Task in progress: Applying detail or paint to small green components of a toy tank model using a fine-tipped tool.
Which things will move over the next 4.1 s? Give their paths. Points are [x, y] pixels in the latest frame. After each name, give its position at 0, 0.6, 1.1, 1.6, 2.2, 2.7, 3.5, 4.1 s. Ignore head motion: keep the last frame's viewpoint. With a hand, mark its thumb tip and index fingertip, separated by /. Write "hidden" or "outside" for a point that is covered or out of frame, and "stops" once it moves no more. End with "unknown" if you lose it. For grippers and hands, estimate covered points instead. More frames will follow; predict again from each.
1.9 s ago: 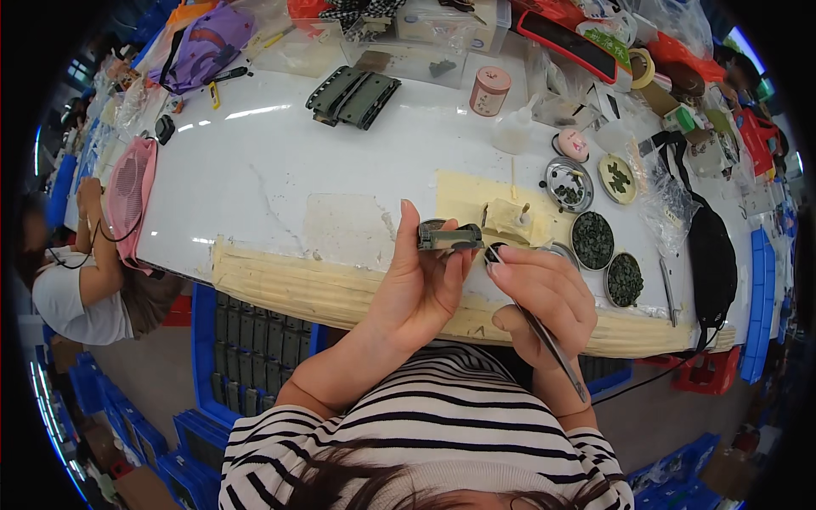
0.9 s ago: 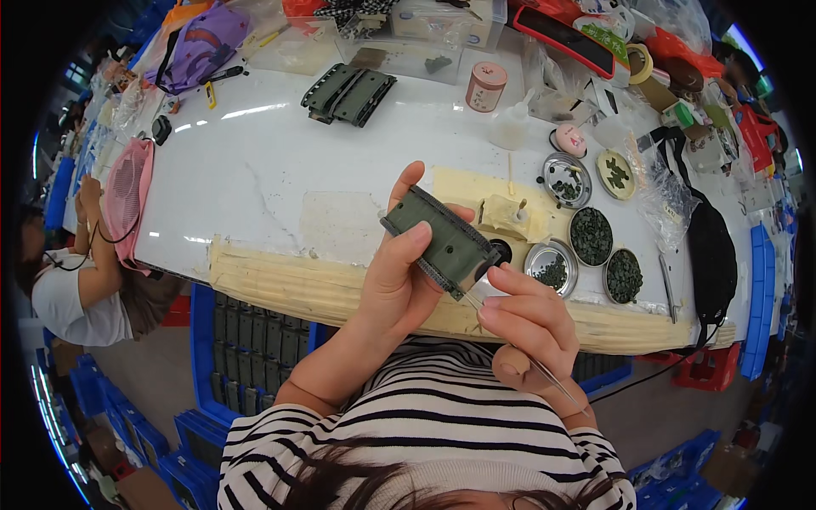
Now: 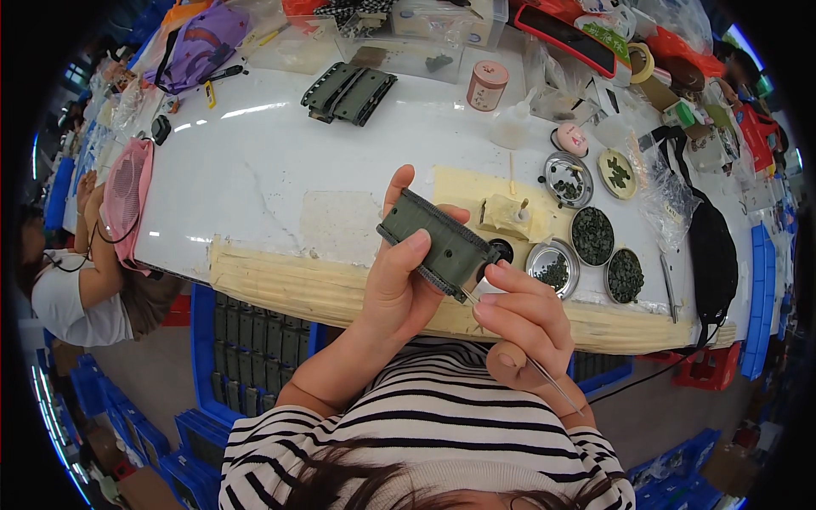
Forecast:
green toy tank hull: [437, 245] [479, 300] [468, 303] [453, 285] [461, 267] [466, 276] stops
metal tweezers: [523, 351] [556, 328] [628, 297] [594, 243] [603, 295] [578, 291] [536, 317] [536, 323]
left hand: [421, 236]/[408, 170] [431, 276]/[452, 213] [462, 331]/[489, 278] [459, 303]/[465, 250] [471, 291]/[468, 234] [472, 300]/[471, 246] [468, 304]/[464, 257] [465, 305]/[468, 256]
right hand: [477, 346]/[479, 306] [485, 338]/[534, 308] [621, 236]/[616, 214] [592, 225]/[592, 218] [554, 267]/[559, 248] [517, 261]/[521, 241] [517, 271]/[519, 244] [514, 279]/[513, 243]

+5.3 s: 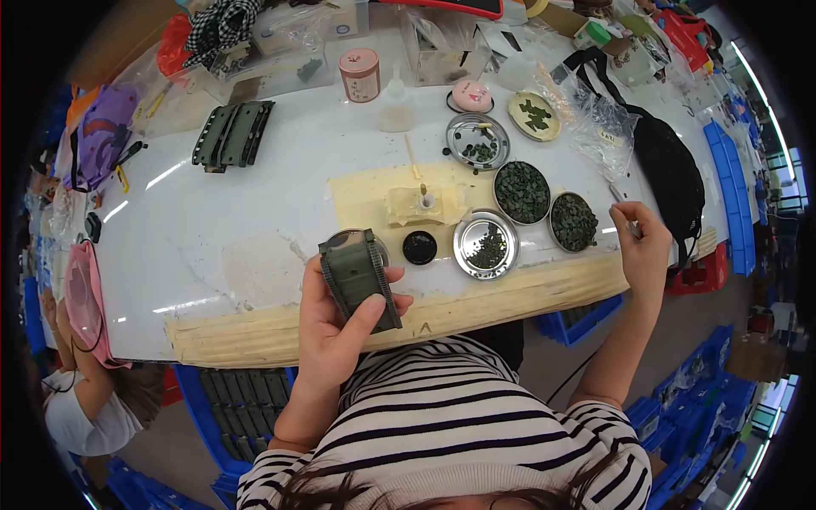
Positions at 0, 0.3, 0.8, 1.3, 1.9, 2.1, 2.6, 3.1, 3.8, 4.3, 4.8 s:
green toy tank hull: [358, 280] [366, 280] [378, 285] [394, 292] [398, 304] [397, 304] [395, 299] [394, 297] [389, 284] stops
metal tweezers: [634, 227] [618, 247] [642, 241] [508, 288] [481, 297] [469, 312] [453, 327] [452, 335] [522, 292] [484, 320] [472, 329]
left hand: [377, 299]/[356, 250] [381, 296]/[360, 246] [395, 305]/[378, 254] [408, 315]/[392, 258] [409, 317]/[392, 264] [411, 318]/[395, 257] [406, 314]/[389, 245] [404, 314]/[382, 240] [397, 307]/[381, 254] stops
right hand: [615, 216]/[619, 212] [598, 243]/[601, 239] [623, 227]/[626, 229] [435, 268]/[423, 254] [414, 279]/[406, 261] [413, 276]/[405, 257] [425, 286]/[404, 252] [429, 296]/[403, 259] [456, 242]/[457, 226] [420, 284]/[412, 253] [424, 285]/[414, 255]

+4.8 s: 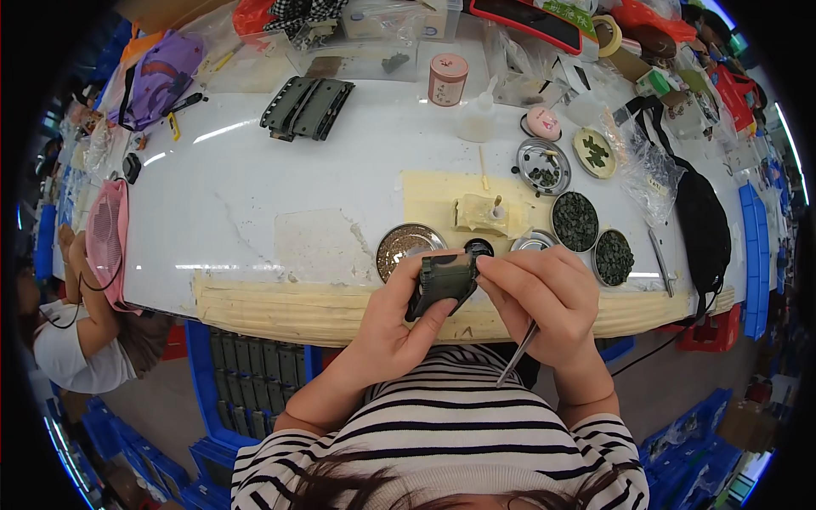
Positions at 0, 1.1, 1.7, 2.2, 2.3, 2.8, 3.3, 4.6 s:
green toy tank hull: [444, 283] [430, 285] [443, 306] [442, 307] [441, 307] [441, 306] [438, 297] [440, 290]
metal tweezers: [528, 337] [523, 236] [571, 277] [566, 276] [566, 276] [566, 273] [591, 263] [563, 284]
thin glue applicator stick: [497, 203] [497, 202] [499, 244] [494, 244] [493, 244] [493, 242] [528, 219] [502, 252]
left hand: [448, 306]/[451, 258] [402, 253]/[442, 240] [419, 267]/[472, 258] [427, 274]/[473, 249] [428, 274]/[472, 250] [418, 266]/[471, 257] [409, 261]/[459, 245] [460, 305]/[433, 233]
right hand: [489, 289]/[491, 259] [500, 211]/[503, 194] [522, 239]/[513, 229] [515, 238]/[507, 228] [515, 237]/[507, 227] [515, 236]/[510, 228] [548, 212]/[544, 207] [522, 243]/[512, 234]

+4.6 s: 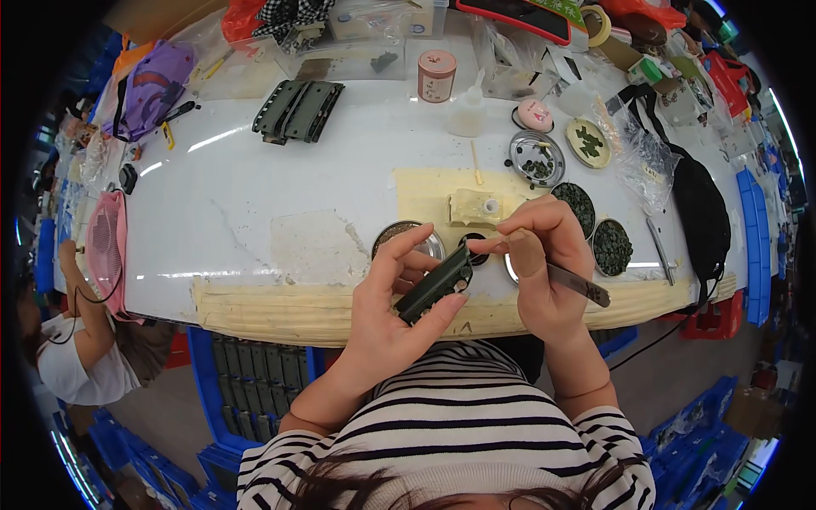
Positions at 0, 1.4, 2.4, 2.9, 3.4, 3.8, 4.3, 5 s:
green toy tank hull: [433, 286] [350, 264] [278, 245] [251, 238] stops
green toy tank hull: [289, 108] [289, 108] [291, 102] [453, 331] [444, 276] [444, 275] [451, 285] [465, 290]
metal tweezers: [558, 275] [568, 240] [612, 285] [526, 350] [600, 315] [600, 293] [569, 265] [575, 279]
thin glue applicator stick: [495, 245] [491, 196] stops
left hand: [456, 300]/[426, 229] [348, 267]/[351, 219] [320, 125]/[301, 122] [426, 370]/[395, 282] [422, 288]/[436, 248] [434, 288]/[405, 225] [432, 286]/[444, 285] [459, 286]/[468, 294]
right hand: [515, 235]/[505, 226] [526, 211]/[532, 185] [578, 248]/[579, 235] [460, 362]/[465, 284] [612, 333]/[549, 264] [612, 275]/[562, 268] [538, 260]/[539, 253] [540, 274]/[520, 275]

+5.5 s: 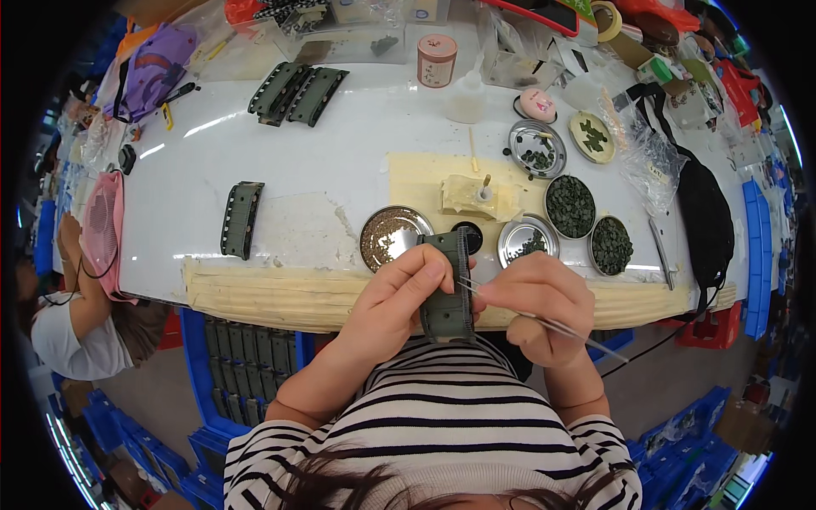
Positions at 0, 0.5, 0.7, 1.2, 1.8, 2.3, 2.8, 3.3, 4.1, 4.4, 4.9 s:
green toy tank hull: [446, 287] [447, 292] [446, 291] [441, 292] [389, 253] [385, 260] [397, 258] stops
metal tweezers: [542, 320] [514, 347] [512, 348] [546, 321] [533, 259] [535, 261] [529, 294] [527, 292] [520, 300] [517, 304] [517, 326]
left hand: [437, 258]/[449, 284] [432, 257]/[441, 289] [434, 258]/[445, 285] [433, 265]/[447, 252] [381, 259]/[392, 214] [379, 255]/[384, 222] [391, 246]/[392, 221] [389, 248]/[398, 224] [387, 249]/[394, 221] stops
right hand: [493, 333]/[481, 293] [475, 338]/[458, 306] [474, 332]/[458, 307] [497, 314]/[489, 285] [494, 247]/[490, 242] [503, 250]/[496, 244] [489, 291]/[470, 273] [482, 285]/[464, 271] [473, 290]/[459, 272] [469, 294]/[457, 275] [483, 324]/[463, 290]

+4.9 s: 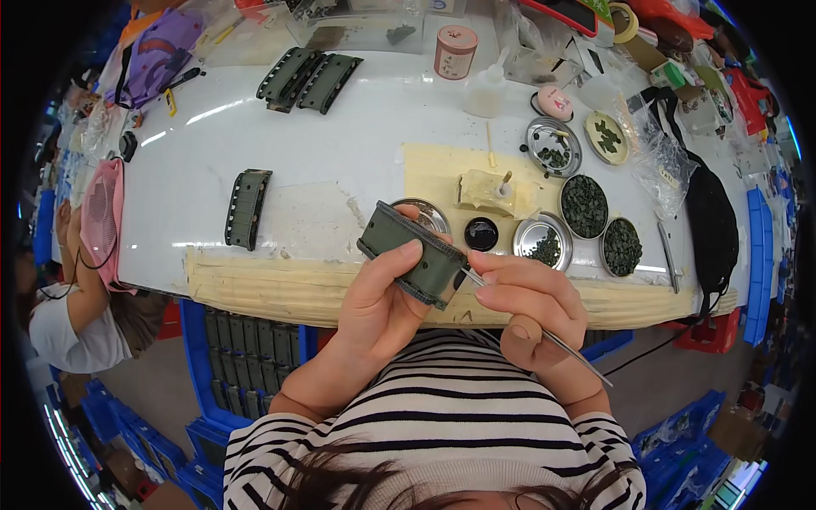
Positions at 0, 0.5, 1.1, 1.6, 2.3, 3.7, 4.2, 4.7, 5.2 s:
green toy tank hull: [413, 254] [416, 255] [418, 254] [418, 253] [420, 254] [389, 205] [321, 207] [325, 220] [329, 224]
metal tweezers: [538, 326] [532, 333] [532, 331] [528, 332] [524, 335] [553, 332] [472, 239] [456, 242] [453, 238]
left hand: [406, 246]/[414, 210] [409, 249]/[414, 212] [411, 246]/[416, 211] [411, 246]/[416, 211] [411, 248]/[416, 213] [334, 192]/[402, 176] [325, 213]/[309, 172] [322, 216]/[328, 191] [321, 217]/[340, 217]
right hand: [505, 324]/[484, 289] [501, 325]/[486, 286] [497, 335]/[485, 287] [485, 309]/[482, 287] [489, 313]/[481, 286] [514, 325]/[500, 288] [434, 239]/[434, 229] [421, 245]/[420, 235] [421, 241]/[420, 232]

